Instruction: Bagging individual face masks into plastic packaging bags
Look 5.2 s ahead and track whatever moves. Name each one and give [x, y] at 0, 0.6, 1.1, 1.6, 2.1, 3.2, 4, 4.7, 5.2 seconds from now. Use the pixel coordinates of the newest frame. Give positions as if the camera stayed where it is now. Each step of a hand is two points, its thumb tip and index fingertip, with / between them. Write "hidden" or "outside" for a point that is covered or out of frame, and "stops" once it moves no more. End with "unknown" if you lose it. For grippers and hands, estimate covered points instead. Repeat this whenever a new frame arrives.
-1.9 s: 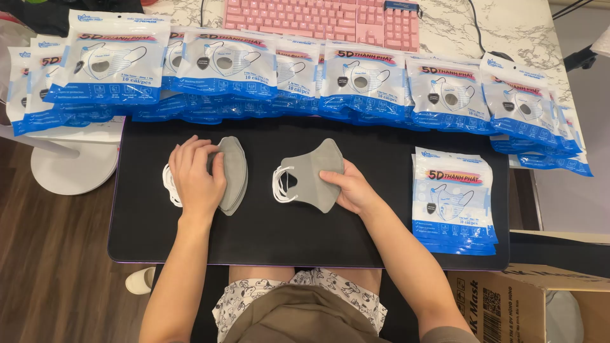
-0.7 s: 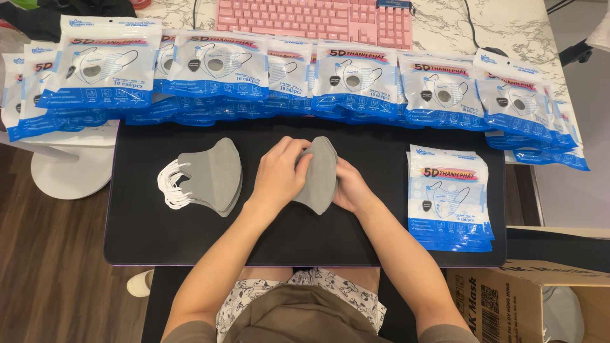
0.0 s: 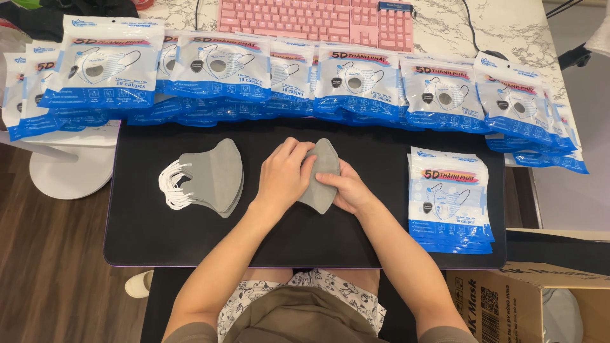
grey face mask: [211, 176] [211, 176] [211, 176] [220, 175] [219, 175] [272, 178] [319, 176] [310, 176] [306, 176]
left hand: [312, 155]/[311, 148] [296, 161]/[295, 150] [216, 149]/[215, 140] [217, 152]/[215, 144] [217, 152]/[216, 146] [263, 156]/[266, 144] [309, 154]/[310, 149] [293, 154]/[288, 144] [221, 150]/[216, 142]
right hand: [314, 174]/[313, 160] [313, 172]/[312, 161] [313, 172]/[313, 161] [313, 172]/[313, 162] [314, 173]/[313, 162] [313, 173]/[312, 161] [338, 154]/[318, 151] [315, 175]/[312, 162] [314, 173]/[314, 162]

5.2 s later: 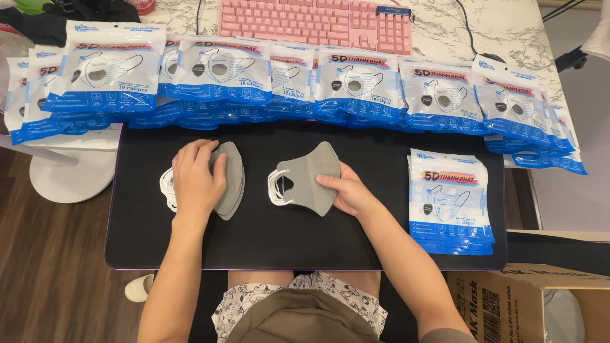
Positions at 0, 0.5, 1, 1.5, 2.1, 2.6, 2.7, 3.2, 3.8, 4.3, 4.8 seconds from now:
bunch of grey face masks: [308, 179] [309, 180] [308, 180] [308, 180] [308, 180] [308, 180] [309, 180] [326, 181] [320, 182] [303, 178] [312, 180]
grey face mask: [226, 179] [226, 179] [226, 179] [221, 175] [221, 174] [221, 175] [224, 176] [319, 181] [321, 178] [307, 179] [318, 182]
left hand: [223, 153]/[218, 145] [220, 156]/[216, 150] [217, 156]/[217, 149] [218, 155]/[217, 149] [218, 155]/[215, 148] [201, 153]/[203, 151] [202, 154]/[206, 149] [311, 159]/[315, 152] [311, 156]/[312, 153] [371, 177]/[371, 164] [426, 199]/[413, 178]

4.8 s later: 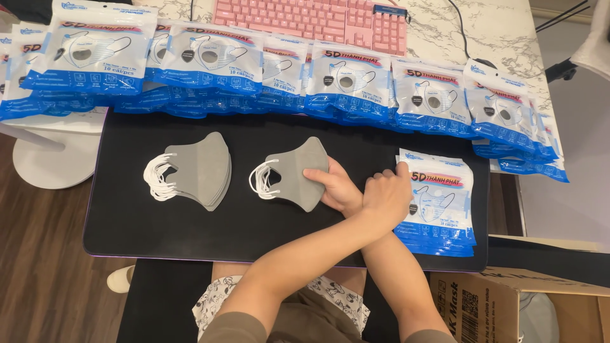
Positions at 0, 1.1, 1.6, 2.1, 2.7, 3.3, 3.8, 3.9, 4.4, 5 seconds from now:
bunch of grey face masks: [296, 173] hidden [324, 158] [319, 168] [317, 169] [320, 169] [340, 203] [336, 190] [326, 166] [329, 177]
blue and white plastic mask bag: [434, 202] [305, 194] [278, 171] [275, 157] [266, 154] [266, 160] [274, 151] [280, 153] [268, 164] [280, 163]
left hand: [409, 198]/[398, 177] [272, 176]/[296, 169] [314, 172]/[292, 142] [320, 181]/[303, 137] [291, 161]/[300, 126] [301, 163]/[298, 159] [290, 165]/[305, 169] [299, 171]/[309, 174] [304, 173]/[311, 153] [313, 184]/[319, 152]
right hand: [304, 171]/[302, 158] [322, 167]/[317, 162] [307, 164]/[306, 156] [304, 161]/[310, 160] [315, 164]/[316, 164] [314, 167]/[315, 167] [342, 200]/[333, 188] [332, 189]/[327, 178] [314, 163]/[321, 162] [310, 167]/[324, 173]

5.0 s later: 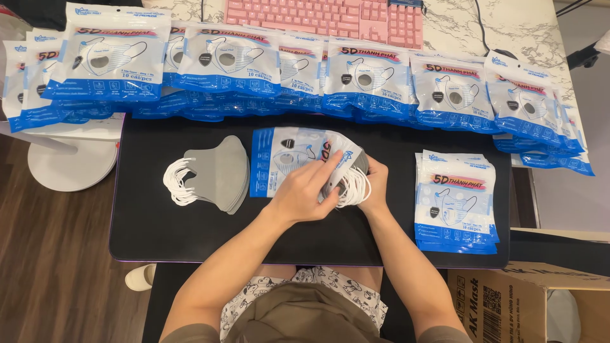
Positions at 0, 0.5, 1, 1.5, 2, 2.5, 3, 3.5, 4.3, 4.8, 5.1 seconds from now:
bunch of grey face masks: [351, 178] [345, 186] [352, 191] [363, 190] [353, 182] hidden hidden hidden hidden hidden hidden
blue and white plastic mask bag: [303, 167] [301, 162] [306, 169] [327, 167] [318, 163] [317, 165] [322, 168] [322, 170] [328, 188] stops
left hand: [336, 186]/[343, 154] [336, 185]/[345, 160] [349, 197]/[357, 173] [341, 205]/[367, 165] [336, 199]/[355, 152] [335, 202]/[362, 162] [339, 207]/[364, 165] [341, 208]/[364, 168] [316, 154]/[317, 151] [303, 146]/[304, 150] [301, 143]/[301, 152]
right hand: [332, 169]/[345, 174] [323, 177]/[330, 179] [334, 176]/[338, 181] [333, 172]/[338, 178] [341, 172]/[346, 177] [337, 168]/[344, 174] [339, 166]/[347, 175] [336, 166]/[340, 170] [374, 159]/[361, 151] [362, 151]/[364, 151] [362, 152]/[364, 158]

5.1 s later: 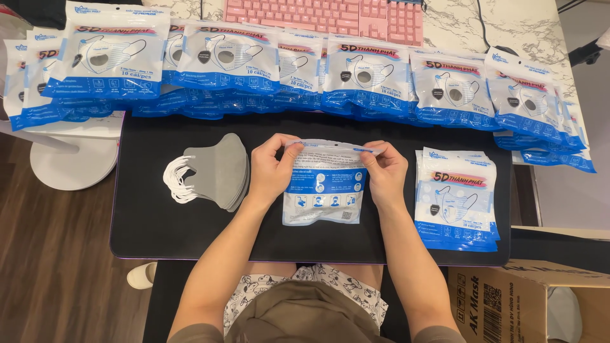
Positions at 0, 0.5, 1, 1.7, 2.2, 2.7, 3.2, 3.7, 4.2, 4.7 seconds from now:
blue and white plastic mask bag: [326, 183] [325, 186] [325, 190] [321, 195] [322, 198] [324, 202] [323, 202] [354, 159] [335, 80] [309, 72]
left hand: [300, 141]/[300, 150] [304, 146]/[304, 152] [312, 157]/[311, 158] [316, 162]/[317, 164] [321, 165]/[322, 167] [323, 167]/[326, 170] [324, 169]/[326, 170] [335, 200]/[333, 151] [316, 108]/[343, 92] [312, 91]/[331, 69]
right hand: [361, 149]/[363, 155] [350, 157]/[356, 153] [349, 160]/[351, 160] [342, 161]/[339, 161] [338, 164]/[335, 163] [334, 169]/[330, 167] [334, 167]/[332, 162] [390, 150]/[389, 160] [375, 158]/[380, 134] [357, 157]/[350, 144]

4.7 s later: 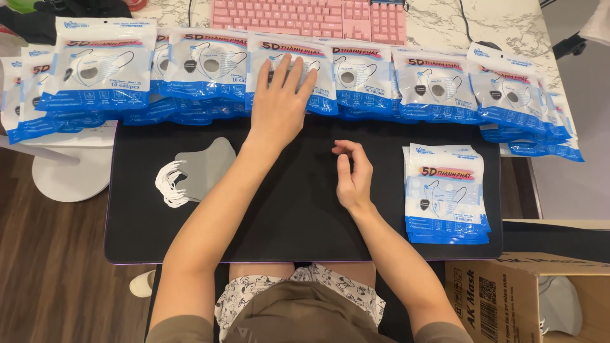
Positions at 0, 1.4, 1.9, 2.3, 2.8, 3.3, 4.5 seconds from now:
left hand: [297, 93]/[313, 70] [270, 169]/[270, 159] [263, 166]/[263, 158] [263, 165]/[263, 158] [263, 164]/[262, 158] [263, 165]/[263, 157] [255, 164]/[257, 156]
right hand: [343, 155]/[336, 143] [329, 153]/[329, 147] stops

